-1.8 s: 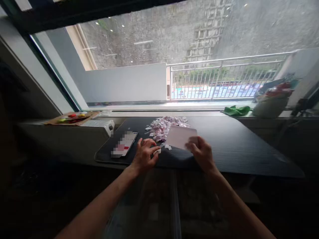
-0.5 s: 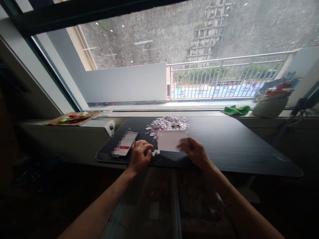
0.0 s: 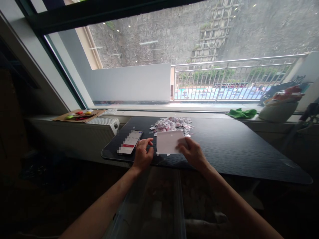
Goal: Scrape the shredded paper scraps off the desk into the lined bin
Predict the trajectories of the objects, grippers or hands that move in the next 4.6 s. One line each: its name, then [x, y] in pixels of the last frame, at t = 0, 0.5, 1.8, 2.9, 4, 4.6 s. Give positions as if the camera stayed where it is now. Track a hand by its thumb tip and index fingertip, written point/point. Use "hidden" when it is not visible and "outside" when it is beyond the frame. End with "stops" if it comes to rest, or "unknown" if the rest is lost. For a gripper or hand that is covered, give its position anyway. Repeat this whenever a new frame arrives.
pale pink plastic scraper card: [170, 142] [203, 144] [203, 154] [193, 142] [192, 140] [189, 143]
left hand: [150, 147]/[154, 140] [153, 147]/[156, 140] [156, 149]/[159, 144] [160, 153]/[165, 150] stops
right hand: [180, 145]/[179, 145] [215, 147]/[211, 145] [214, 157]/[213, 153] [201, 147]/[201, 142] [203, 145]/[202, 140] [199, 148]/[197, 142]

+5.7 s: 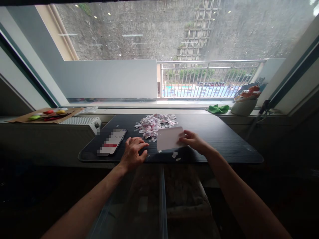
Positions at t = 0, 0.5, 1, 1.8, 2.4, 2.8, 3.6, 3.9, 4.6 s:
pale pink plastic scraper card: [170, 139] [188, 139] [188, 144] [192, 148] [180, 141] [166, 137] [166, 137] stops
right hand: [179, 140]/[178, 135] [196, 142]/[195, 138] [196, 148]/[195, 144] [201, 151]/[199, 147] [187, 143]/[187, 140] [174, 139]/[174, 139] stops

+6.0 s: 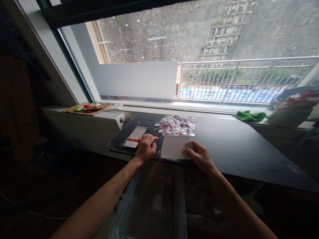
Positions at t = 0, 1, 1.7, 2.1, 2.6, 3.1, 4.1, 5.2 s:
pale pink plastic scraper card: [176, 147] [175, 148] [174, 147] [198, 134] [198, 138] [195, 137] [201, 139] [201, 141]
right hand: [186, 149]/[185, 149] [184, 151]/[183, 149] [184, 153]/[182, 150] [204, 139]/[204, 138] [206, 142]/[205, 140] [203, 142]/[203, 140] [210, 142]/[208, 141] [208, 144]/[209, 139]

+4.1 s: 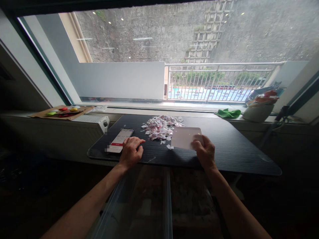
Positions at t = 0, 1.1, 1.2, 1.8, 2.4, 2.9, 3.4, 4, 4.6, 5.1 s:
pale pink plastic scraper card: [186, 138] [187, 140] [185, 142] [183, 149] [191, 148] [188, 145] [178, 134] [176, 131] [184, 133] [176, 133]
right hand: [194, 141]/[193, 139] [194, 142]/[194, 138] [192, 144]/[192, 140] [191, 150]/[190, 144] [204, 149]/[201, 142] [200, 147]/[198, 139] [186, 136]/[185, 131] [186, 135]/[183, 128] [193, 136]/[191, 131] [182, 138]/[183, 133]

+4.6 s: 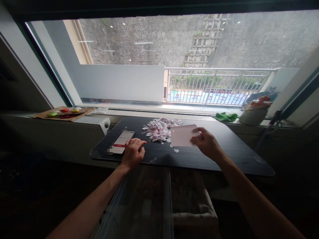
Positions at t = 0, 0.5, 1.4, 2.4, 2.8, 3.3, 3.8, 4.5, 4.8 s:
pale pink plastic scraper card: [184, 135] [176, 135] [169, 149] [188, 137] [186, 141] [195, 147] [191, 153] [189, 136] [186, 137]
left hand: [142, 148]/[146, 145] [142, 148]/[147, 145] [142, 148]/[147, 145] [142, 148]/[146, 145] [142, 147]/[146, 144] [142, 147]/[146, 145] [142, 147]/[146, 145] [148, 148]/[152, 144] [152, 150]/[156, 146]
right hand: [192, 139]/[191, 133] [182, 140]/[183, 135] [176, 151]/[176, 146] [195, 140]/[196, 135] [193, 144]/[193, 139] [202, 151]/[203, 146] [199, 157]/[199, 151] [195, 140]/[197, 137] [192, 140]/[192, 136]

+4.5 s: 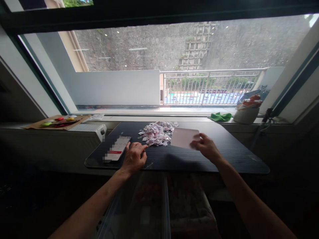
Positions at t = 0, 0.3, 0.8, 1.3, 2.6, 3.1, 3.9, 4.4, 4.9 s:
pale pink plastic scraper card: [184, 138] [182, 140] [184, 137] [181, 136] [178, 143] [183, 141] [192, 138] [187, 137] [189, 139]
right hand: [190, 141]/[192, 139] [188, 142]/[188, 138] [190, 141]/[191, 138] [186, 140]/[186, 136] [186, 146]/[185, 140] [190, 144]/[189, 139] [198, 141]/[197, 136] [194, 140]/[193, 136] [196, 142]/[194, 137]

